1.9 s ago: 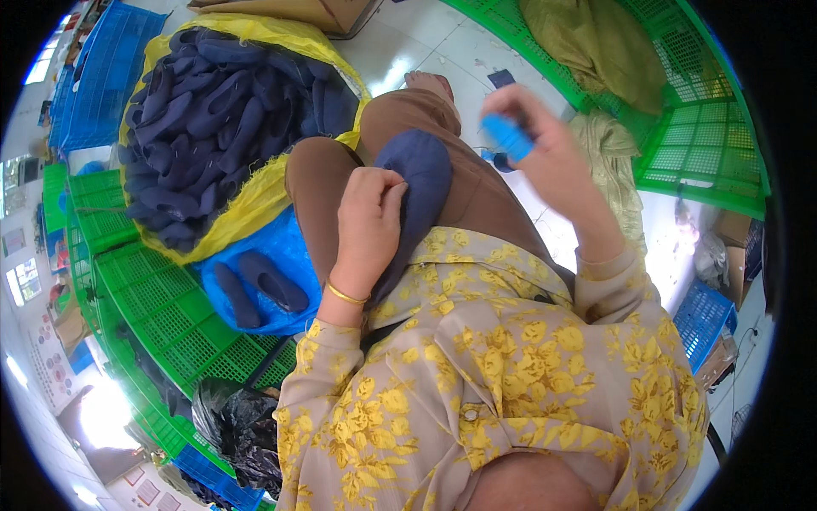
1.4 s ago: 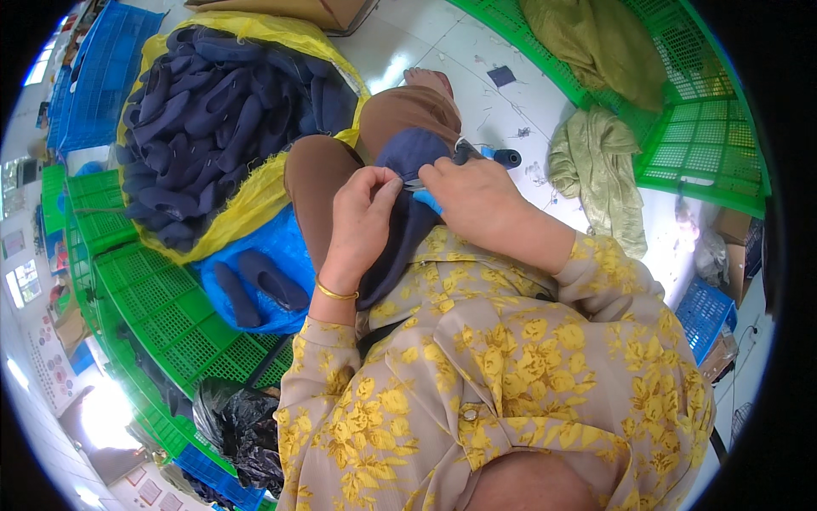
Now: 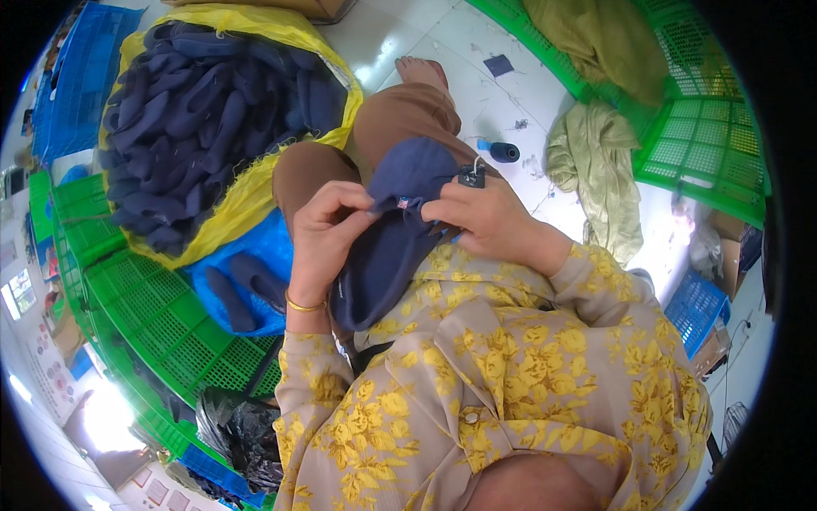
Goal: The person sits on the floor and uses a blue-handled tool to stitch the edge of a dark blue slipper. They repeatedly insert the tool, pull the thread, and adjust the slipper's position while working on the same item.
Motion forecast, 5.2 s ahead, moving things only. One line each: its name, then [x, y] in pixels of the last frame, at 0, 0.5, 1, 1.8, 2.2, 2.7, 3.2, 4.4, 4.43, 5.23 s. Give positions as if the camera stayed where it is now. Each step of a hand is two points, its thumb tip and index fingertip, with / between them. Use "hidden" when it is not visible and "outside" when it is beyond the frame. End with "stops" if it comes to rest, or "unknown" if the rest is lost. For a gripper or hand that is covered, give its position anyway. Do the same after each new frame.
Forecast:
dark blue slipper with bow: [389, 236] [384, 228] [323, 230] hidden hidden hidden hidden hidden hidden hidden
dark blue slipper: [260, 282] [260, 282] [260, 282] [260, 282] [267, 275] [221, 200] [404, 130] [463, 28] [463, 32] [560, 88]
black thread snips: [468, 181] [409, 170] [477, 159] [499, 140] [558, 140] [552, 135] [551, 106] outside outside hidden
left hand: [367, 209]/[366, 203] [384, 289]/[379, 271] [372, 309]/[373, 295] [204, 296]/[196, 297] [305, 285]/[296, 286] [264, 266]/[258, 261] [332, 211]/[349, 196] [427, 227]/[424, 220] [431, 226]/[428, 218] [427, 252]/[428, 248]
right hand: [453, 222]/[431, 212] [399, 183]/[398, 161] [450, 161]/[454, 155] [479, 146]/[477, 145] [539, 142]/[540, 142] [523, 139]/[523, 140] [518, 105]/[528, 111] [462, 6]/[451, 8] [436, 5]/[427, 8] [716, 97]/[683, 66]

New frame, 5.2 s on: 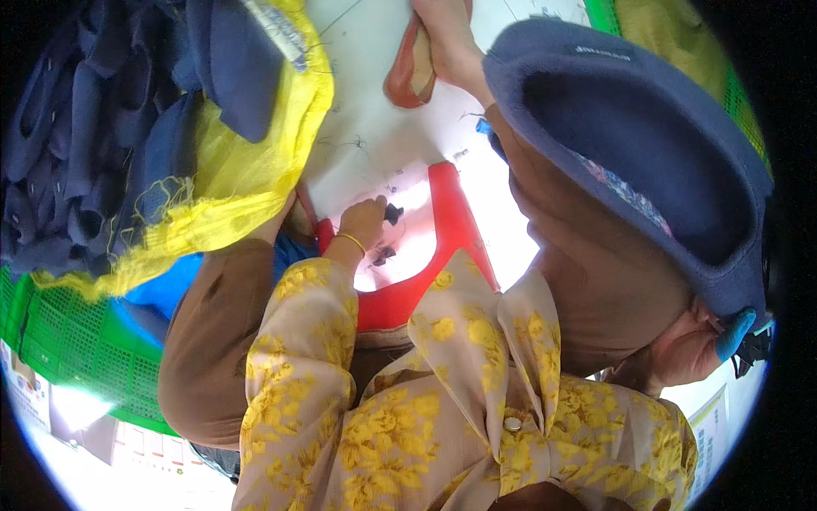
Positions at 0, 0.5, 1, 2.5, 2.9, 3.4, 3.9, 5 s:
dark blue slipper: [634, 160] [623, 115] [706, 325] [425, 385] stops
black thread snips: [749, 347] [745, 288] [674, 232] [478, 310] [519, 307] [516, 381] [588, 400] [528, 403]
dark blue fabric bow: hidden hidden [256, 276] [429, 337] [429, 314] [457, 373] [513, 414] [471, 410]
dark blue fabric bow: [392, 213] [373, 214] hidden [450, 424] [481, 421] stops
left hand: [377, 216]/[377, 209] [357, 223]/[357, 220] [264, 294]/[244, 263] [408, 356]/[423, 341] [398, 341]/[420, 325] [457, 376]/[465, 369] [489, 444]/[493, 442] [466, 418]/[478, 412]
right hand: [737, 319]/[741, 284] [716, 271]/[719, 240] [674, 243]/[674, 198] [483, 314]/[485, 301] [499, 321]/[505, 307] [484, 398]/[486, 388] [550, 419]/[557, 416] [533, 390]/[512, 418]

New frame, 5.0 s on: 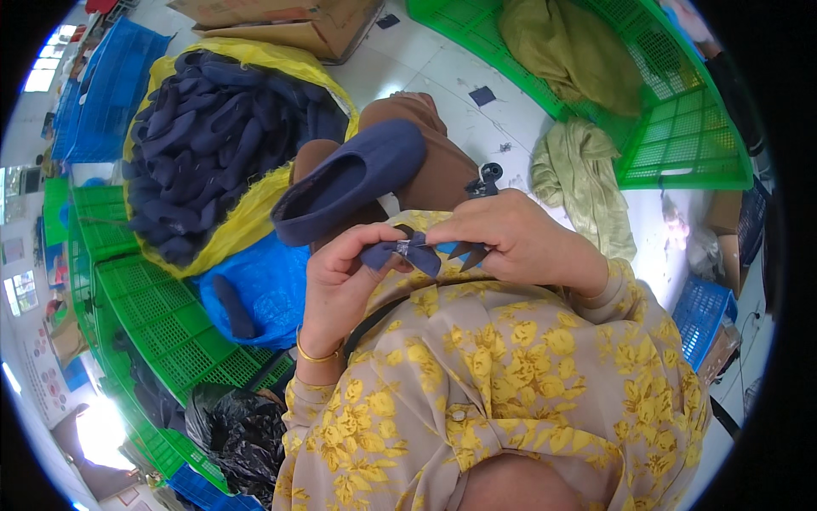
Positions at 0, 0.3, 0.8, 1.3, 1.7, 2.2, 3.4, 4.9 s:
black thread snips: [470, 252] [464, 250] [469, 262] [467, 260] [464, 259] hidden hidden [454, 216]
dark blue fabric bow: [402, 252] [403, 255] [406, 267] [410, 271] [414, 276] [422, 275] [416, 254] [415, 239]
left hand: [395, 257]/[399, 234] [397, 259]/[399, 239] [400, 267]/[405, 249] [403, 270]/[407, 253] [408, 277]/[411, 261] [417, 277]/[420, 264] [409, 260]/[412, 241] [413, 236]/[412, 240]
right hand: [478, 247]/[433, 237] [465, 250]/[425, 240] [476, 257]/[430, 252] [461, 263]/[430, 256] [453, 269]/[431, 264] [439, 269]/[428, 249] [442, 212]/[435, 207] [428, 250]/[426, 241]

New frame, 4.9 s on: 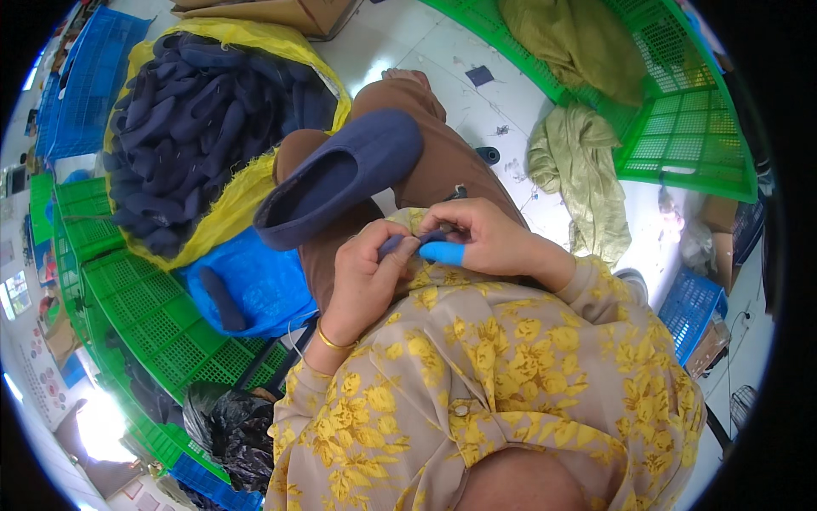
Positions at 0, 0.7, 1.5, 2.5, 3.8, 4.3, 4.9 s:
dark blue slipper: [340, 178] [358, 193] [354, 191] [355, 187] stops
black thread snips: [456, 217] [456, 167] [438, 177] [426, 186] [442, 181] [443, 184] [489, 120]
dark blue fabric bow: [414, 241] [402, 176] [390, 179] [391, 182] [386, 192] stops
left hand: [412, 239]/[410, 241] [372, 232]/[375, 217] [374, 195]/[379, 191] [384, 183]/[382, 191] [379, 195]/[386, 192] [380, 197]/[386, 188] [397, 198]/[405, 197]
right hand: [427, 253]/[425, 242] [420, 182]/[411, 184] [406, 185]/[402, 188] [405, 190]/[407, 190] [410, 200]/[403, 187] [413, 203]/[409, 190] [404, 186]/[397, 175]

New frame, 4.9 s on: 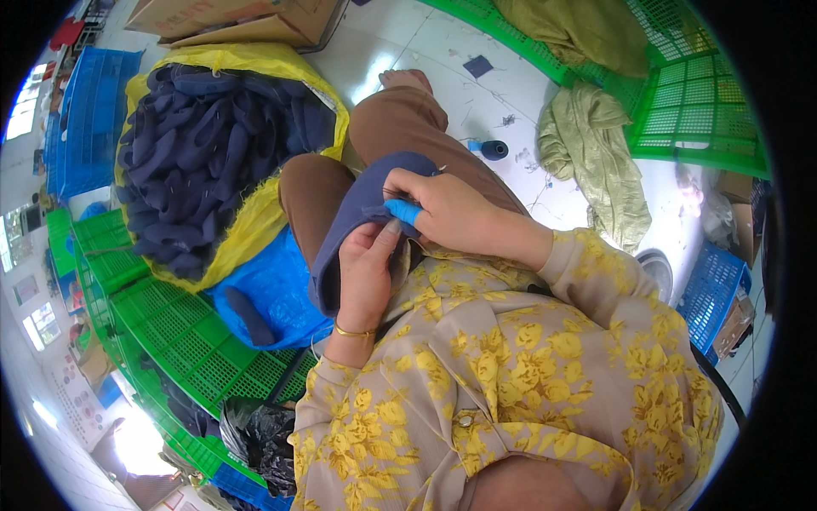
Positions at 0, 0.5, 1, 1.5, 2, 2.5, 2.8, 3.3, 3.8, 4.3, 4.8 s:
black thread snips: [479, 131] [524, 42] [446, 213] [439, 219] [420, 218] [435, 209] [442, 199] [435, 196] [420, 197] [433, 164] [408, 185]
dark blue fabric bow: [389, 215] [396, 215] [403, 214] [406, 215] [409, 211] [417, 214] [421, 212] [418, 209] [407, 213] [400, 214] hidden
right hand: [403, 206]/[396, 194] [482, 59]/[469, 57] [449, 212]/[423, 204] [449, 218]/[435, 212] [436, 214]/[434, 211] [446, 208]/[428, 201] [454, 198]/[425, 195] [450, 194]/[421, 195] [412, 210]/[420, 189] [418, 212]/[393, 188] [420, 226]/[398, 220]

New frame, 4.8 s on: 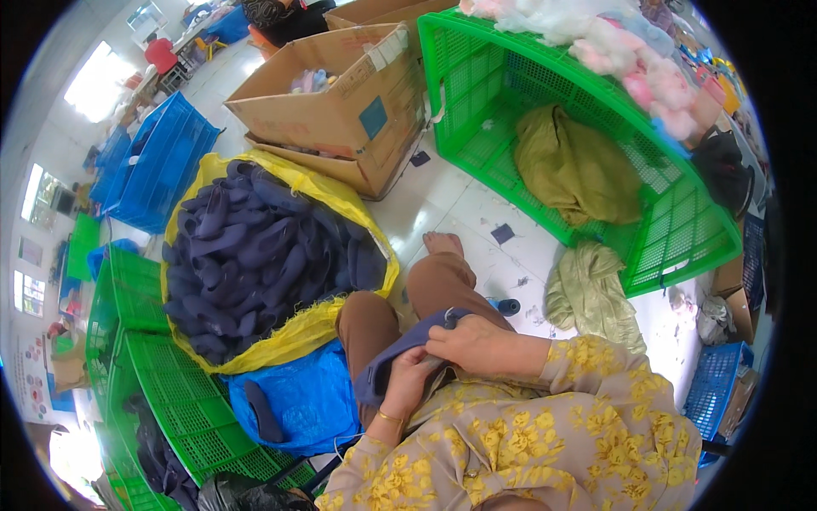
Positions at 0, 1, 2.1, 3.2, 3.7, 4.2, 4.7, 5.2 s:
dark blue slipper: [398, 349] [377, 339] [386, 347] stops
black thread snips: [447, 326] [431, 336] [426, 384] [423, 392] [420, 396] [406, 396] [379, 414] [429, 373]
left hand: [439, 356]/[445, 348] [393, 399]/[392, 387] [393, 408]/[385, 399] stops
right hand: [451, 356]/[436, 350] [409, 357]/[404, 355] [435, 387]/[408, 391] [429, 389]/[401, 395] [426, 393]/[405, 393] [414, 393]/[391, 390] [375, 406]/[363, 400] [410, 392]/[408, 391]

